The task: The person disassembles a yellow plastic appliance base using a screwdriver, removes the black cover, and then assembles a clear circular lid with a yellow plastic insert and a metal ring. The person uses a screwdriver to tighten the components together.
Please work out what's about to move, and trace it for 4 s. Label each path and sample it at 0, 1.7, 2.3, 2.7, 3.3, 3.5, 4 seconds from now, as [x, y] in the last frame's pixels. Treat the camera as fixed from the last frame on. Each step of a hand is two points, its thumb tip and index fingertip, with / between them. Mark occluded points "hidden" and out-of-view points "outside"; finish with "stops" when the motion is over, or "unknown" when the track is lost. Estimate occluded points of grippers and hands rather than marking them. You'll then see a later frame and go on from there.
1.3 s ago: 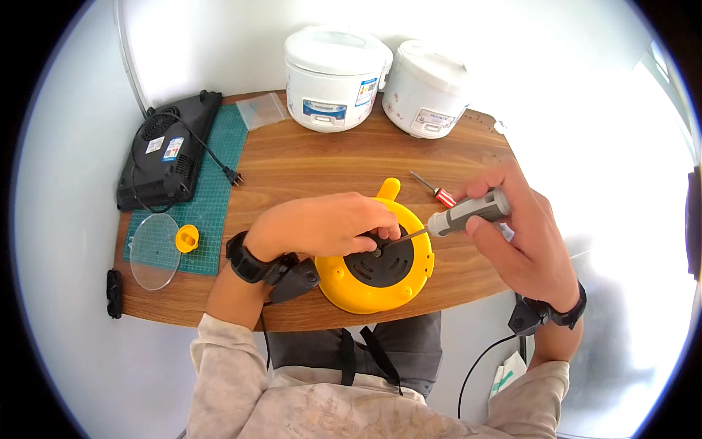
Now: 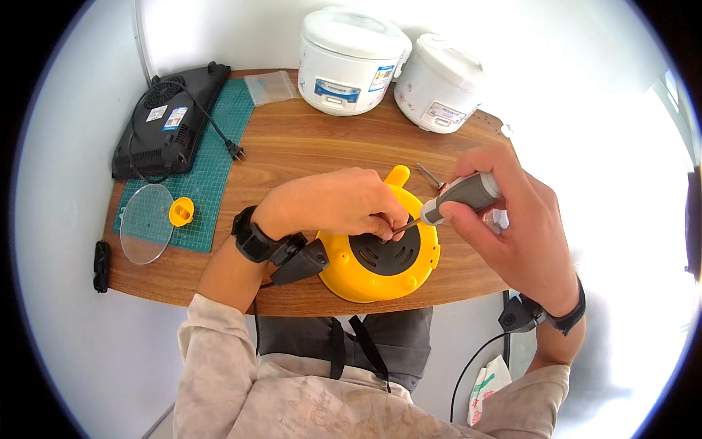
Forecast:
left hand: [386, 238]/[391, 235] [370, 240]/[390, 232] [372, 242]/[392, 237] [371, 240]/[389, 234] [383, 236]/[394, 237] [376, 228]/[393, 236] [366, 225]/[394, 235]
right hand: [449, 210]/[460, 178] [443, 178]/[467, 172] [432, 205]/[444, 174] [445, 194]/[461, 152] [450, 207]/[451, 138] [450, 202]/[450, 133] [453, 206]/[458, 147]

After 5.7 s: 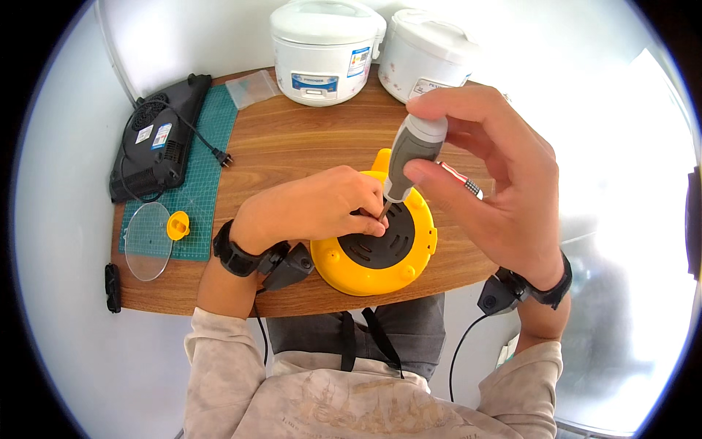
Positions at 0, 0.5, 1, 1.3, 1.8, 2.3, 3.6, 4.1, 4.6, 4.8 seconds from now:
gray and white screwdriver: [407, 168] [394, 166] [414, 164] [414, 166] [425, 157] [423, 168] [442, 165] [434, 169] [430, 175] [444, 173]
left hand: [384, 234]/[365, 228] [379, 230]/[375, 223] [363, 227]/[368, 212] [365, 225]/[380, 203] [348, 232]/[360, 211] [360, 233]/[369, 217] [362, 228]/[366, 217] [348, 232]/[355, 219] [359, 228]/[363, 216] [363, 235]/[366, 221]
right hand: [411, 173]/[415, 111] [396, 172]/[399, 114] [387, 186]/[405, 130] [378, 185]/[406, 138] [392, 177]/[413, 128] [398, 184]/[415, 138] [426, 166]/[437, 133] [413, 175]/[417, 143] [405, 186]/[417, 145] [416, 178]/[439, 135]

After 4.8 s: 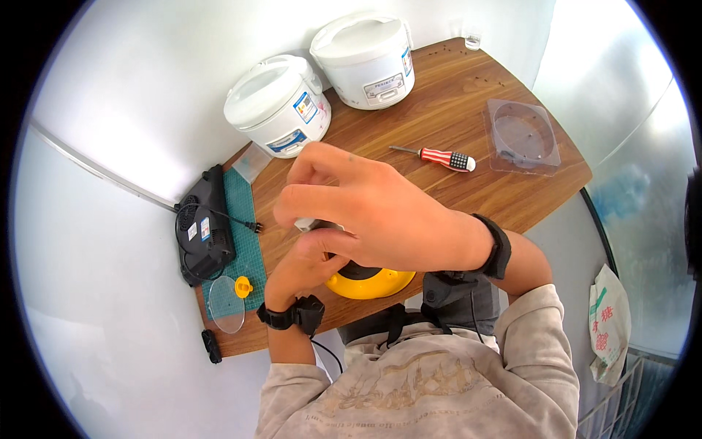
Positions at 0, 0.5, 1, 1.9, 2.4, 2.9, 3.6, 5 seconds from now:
gray and white screwdriver: [319, 226] [321, 223] [319, 225] [319, 221] [323, 215] [317, 224] [355, 198] [345, 201]
right hand: [306, 237]/[290, 213] [311, 245]/[294, 215] [314, 234]/[294, 207] [315, 236]/[286, 206] [315, 236]/[281, 204] [313, 231]/[278, 206] [354, 206]/[322, 170] [344, 216]/[315, 179]

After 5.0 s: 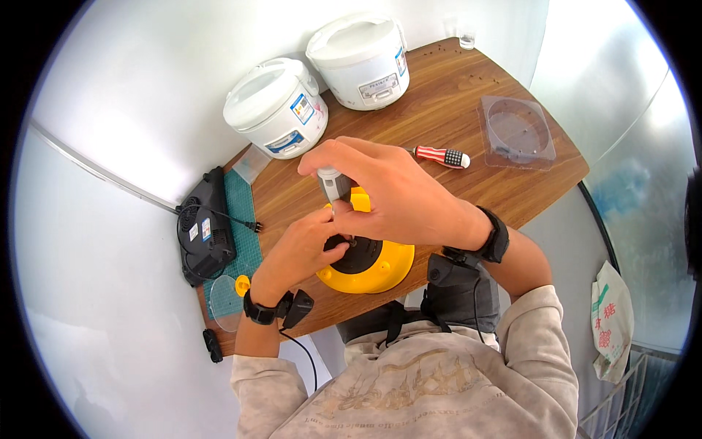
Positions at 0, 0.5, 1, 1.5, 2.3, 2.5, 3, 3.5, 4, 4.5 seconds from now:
gray and white screwdriver: [339, 194] [329, 206] [324, 205] [321, 205] [322, 212] [328, 214] [339, 201] [356, 190] [338, 200] [333, 204]
right hand: [338, 208]/[310, 173] [325, 218]/[293, 187] [319, 224]/[290, 186] [322, 216]/[288, 187] [323, 218]/[289, 201] [321, 225]/[294, 209] [342, 210]/[315, 193] [365, 194]/[333, 176] [340, 208]/[318, 190] [335, 216]/[314, 199]

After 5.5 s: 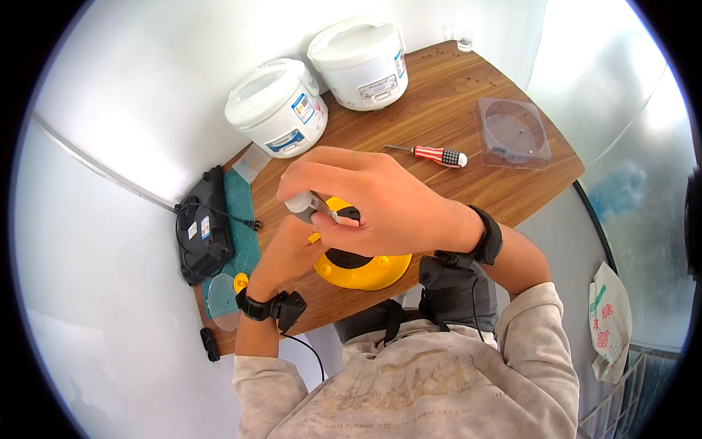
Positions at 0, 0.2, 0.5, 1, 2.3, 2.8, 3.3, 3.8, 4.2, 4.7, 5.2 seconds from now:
gray and white screwdriver: [319, 211] [319, 213] [330, 201] [327, 204] [326, 200] [340, 214] [325, 215] [321, 209] [319, 193] stops
left hand: [339, 232]/[341, 217] [334, 229]/[335, 220] [343, 232]/[338, 220] [344, 229]/[340, 218] [340, 235]/[343, 231] [346, 234]/[345, 222] [311, 230]/[309, 179] [324, 225]/[309, 171] [334, 205]/[313, 171] [319, 220]/[316, 150] [343, 205]/[312, 167]
right hand: [319, 222]/[295, 197] [307, 228]/[286, 194] [316, 226]/[296, 161] [327, 230]/[326, 193] [316, 230]/[325, 182] [327, 234]/[332, 204] [331, 235]/[348, 218] [337, 238]/[348, 227] [342, 235]/[354, 223] [353, 231]/[356, 230] [343, 235]/[355, 223]

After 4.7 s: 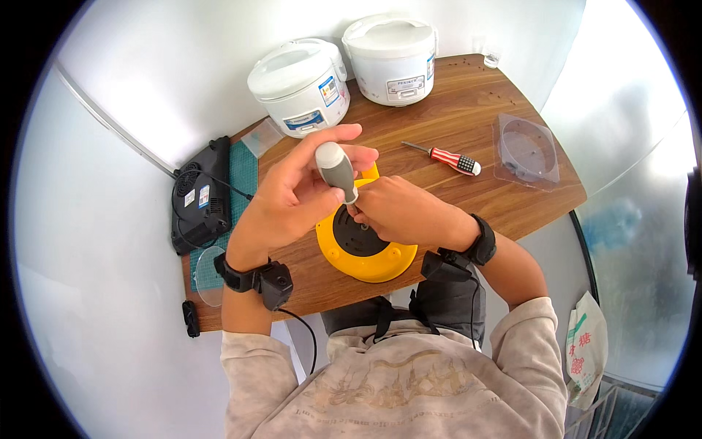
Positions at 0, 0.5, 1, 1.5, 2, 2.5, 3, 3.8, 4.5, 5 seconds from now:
gray and white screwdriver: [342, 180] [343, 175] [349, 170] [355, 174] [353, 169] [360, 183] [394, 160] [425, 143] [427, 147] [428, 149]
left hand: [345, 199]/[354, 129] [370, 190]/[344, 146] [365, 196]/[350, 143] [366, 218]/[344, 143] [358, 231]/[358, 215] [361, 229]/[358, 219] [358, 222]/[355, 213] [354, 222]/[356, 214] [359, 225]/[360, 215] [363, 222]/[361, 215]
right hand: [367, 219]/[369, 219] [356, 222]/[369, 211] [356, 221]/[370, 213] [362, 218]/[370, 212] [366, 214]/[364, 211] [365, 217]/[365, 216] [368, 208]/[370, 203] [387, 198]/[390, 186] [389, 200]/[393, 188] [392, 200]/[395, 190]

